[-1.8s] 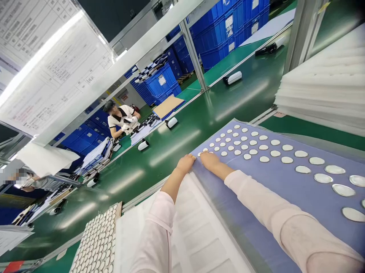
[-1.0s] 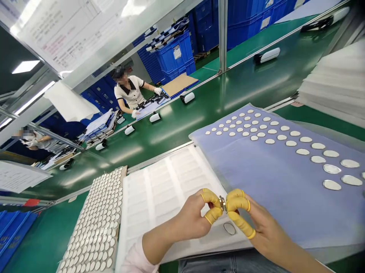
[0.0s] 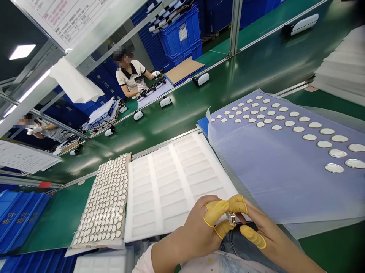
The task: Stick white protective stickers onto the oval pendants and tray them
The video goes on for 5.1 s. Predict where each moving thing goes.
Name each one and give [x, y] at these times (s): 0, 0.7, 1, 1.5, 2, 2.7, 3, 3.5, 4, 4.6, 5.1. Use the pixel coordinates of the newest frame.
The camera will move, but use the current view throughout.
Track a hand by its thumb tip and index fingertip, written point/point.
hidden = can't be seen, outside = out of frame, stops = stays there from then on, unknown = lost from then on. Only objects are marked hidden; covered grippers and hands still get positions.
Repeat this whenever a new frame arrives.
oval gold and white pendant: [230, 218] [230, 212] [228, 216] [224, 222] [223, 226] [211, 210] stops
oval gold and white pendant: [233, 220] [233, 213] [234, 218] [246, 227] [245, 230] [219, 208] stops
oval gold and white pendant: [277, 127] [277, 127] [277, 127] [277, 127] [277, 127] [277, 127] [277, 127] [277, 127] [281, 127] [269, 188] [250, 215]
oval gold and white pendant: [335, 168] [335, 168] [335, 168] [335, 168] [335, 168] [335, 168] [335, 168] [335, 168] [338, 169] [276, 191] [247, 216]
left hand: [227, 224]/[235, 213] [223, 221]/[233, 220] [228, 216]/[224, 213] [225, 240]/[217, 213] [223, 248]/[216, 215] [211, 215]/[209, 212] [207, 207]/[209, 209] [265, 152]/[263, 157] [278, 125]/[274, 131] [273, 195]/[262, 199] [256, 229]/[243, 221]
right hand: [240, 225]/[230, 217] [228, 216]/[227, 214] [230, 221]/[219, 209] [249, 233]/[241, 220] [248, 236]/[237, 222] [225, 210]/[220, 209] [226, 210]/[225, 218] [337, 170]/[333, 175] [338, 171]/[339, 179] [283, 199]/[283, 206] [247, 222]/[254, 232]

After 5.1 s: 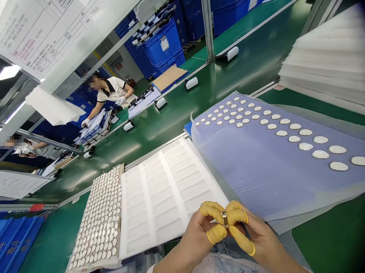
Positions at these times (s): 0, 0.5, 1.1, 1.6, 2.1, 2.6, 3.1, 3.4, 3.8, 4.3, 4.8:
oval gold and white pendant: [224, 218] [215, 227] [213, 228] [210, 232] [203, 238] [182, 224] [180, 224] stops
oval gold and white pendant: [226, 218] [218, 227] [216, 228] [218, 233] [216, 235] [208, 218] [194, 218] stops
oval gold and white pendant: hidden [219, 123] [219, 123] [219, 123] [219, 123] [219, 123] [219, 123] [219, 123] [219, 123] [220, 122] [229, 138]
oval gold and white pendant: [240, 124] [240, 124] [240, 124] [240, 124] [240, 124] [240, 124] [240, 124] [240, 124] [240, 124] [239, 128] [240, 136]
left hand: [226, 231]/[221, 224] [217, 237]/[209, 215] [206, 225]/[207, 218] [206, 237]/[207, 223] [196, 252]/[203, 229] [182, 232]/[180, 221] [175, 227]/[176, 230] [176, 211]/[180, 214] [215, 151]/[219, 152] [218, 123]/[219, 126] [225, 140]/[228, 142]
right hand: [226, 224]/[232, 233] [227, 222]/[223, 229] [211, 233]/[208, 226] [218, 239]/[211, 227] [218, 243]/[209, 231] [206, 221]/[201, 213] [197, 219]/[196, 221] [209, 211]/[203, 206] [245, 131]/[246, 132] [236, 130]/[239, 128] [243, 137]/[242, 141]

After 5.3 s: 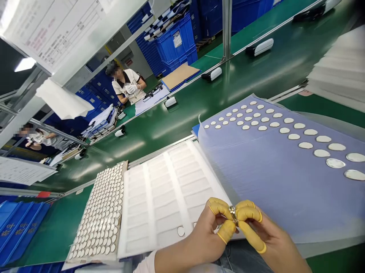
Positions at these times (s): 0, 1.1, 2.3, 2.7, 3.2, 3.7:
oval gold and white pendant: [232, 212] [215, 253] [199, 240] [193, 244] [194, 242] [191, 236]
oval gold and white pendant: [234, 215] [218, 255] [215, 246] [215, 252] [214, 249] [210, 238]
left hand: [235, 224]/[232, 220] [211, 258]/[217, 244] [195, 251]/[196, 227] [188, 262]/[191, 227] [190, 264]/[191, 228] [188, 254]/[188, 223]
right hand: [237, 219]/[238, 226] [212, 246]/[213, 256] [216, 254]/[208, 238] [218, 262]/[209, 241] [218, 260]/[209, 235] [209, 243]/[203, 225]

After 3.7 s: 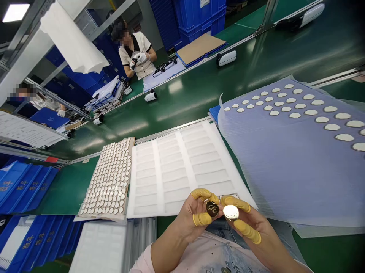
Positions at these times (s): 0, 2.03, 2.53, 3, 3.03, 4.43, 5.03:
oval gold and white pendant: [212, 208] [126, 152] [129, 153] hidden hidden hidden hidden
oval gold and white pendant: [231, 212] hidden hidden hidden hidden [182, 204] [182, 204]
oval gold and white pendant: [240, 110] hidden hidden hidden hidden [262, 156] [241, 200]
oval gold and white pendant: [274, 113] hidden hidden hidden hidden [265, 158] [242, 201]
left hand: [213, 223]/[208, 197] [130, 152]/[127, 151] [131, 151]/[128, 150] [147, 132]/[151, 130] [153, 130]/[157, 127] [263, 158]/[254, 159] [248, 213]/[233, 204]

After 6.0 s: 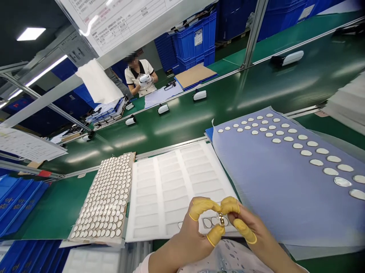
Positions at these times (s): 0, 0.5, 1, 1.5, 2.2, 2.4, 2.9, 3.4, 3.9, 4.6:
oval gold and white pendant: [220, 220] [215, 206] [211, 206] [206, 217] [202, 214] [204, 213] [198, 205] [186, 210] [155, 226] [170, 230]
oval gold and white pendant: [223, 221] [217, 206] [220, 207] [221, 215] [226, 217] [225, 228] [228, 221] [219, 218] [183, 225] [175, 228]
left hand: [219, 228]/[216, 208] [203, 203]/[206, 192] [210, 210]/[210, 202] [203, 230]/[207, 208] [202, 228]/[201, 206] [202, 226]/[200, 205] [200, 217]/[193, 199] [185, 222]/[181, 206] [155, 226]/[154, 220] [170, 234]/[168, 230]
right hand: [232, 217]/[224, 220] [214, 210]/[209, 203] [219, 213]/[213, 202] [224, 223]/[216, 207] [230, 226]/[221, 209] [223, 233]/[214, 222] [229, 226]/[219, 210] [221, 223]/[209, 210] [185, 227]/[181, 224] [180, 228]/[180, 233]

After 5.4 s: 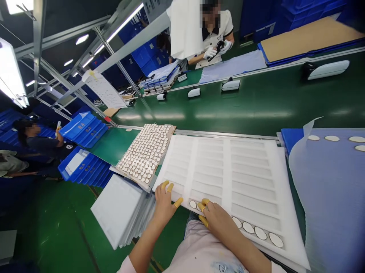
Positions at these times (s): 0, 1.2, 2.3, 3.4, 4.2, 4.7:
white foam slotted tray: [214, 178] [222, 166] [221, 156] stops
oval gold and white pendant: hidden hidden outside [324, 228] [293, 226] [288, 222]
oval gold and white pendant: hidden hidden hidden outside [338, 229] [320, 224]
right hand: [203, 214]/[203, 214] [252, 209]/[252, 194] outside [334, 246]/[323, 247] [319, 230]/[296, 231] [286, 226]/[281, 220]

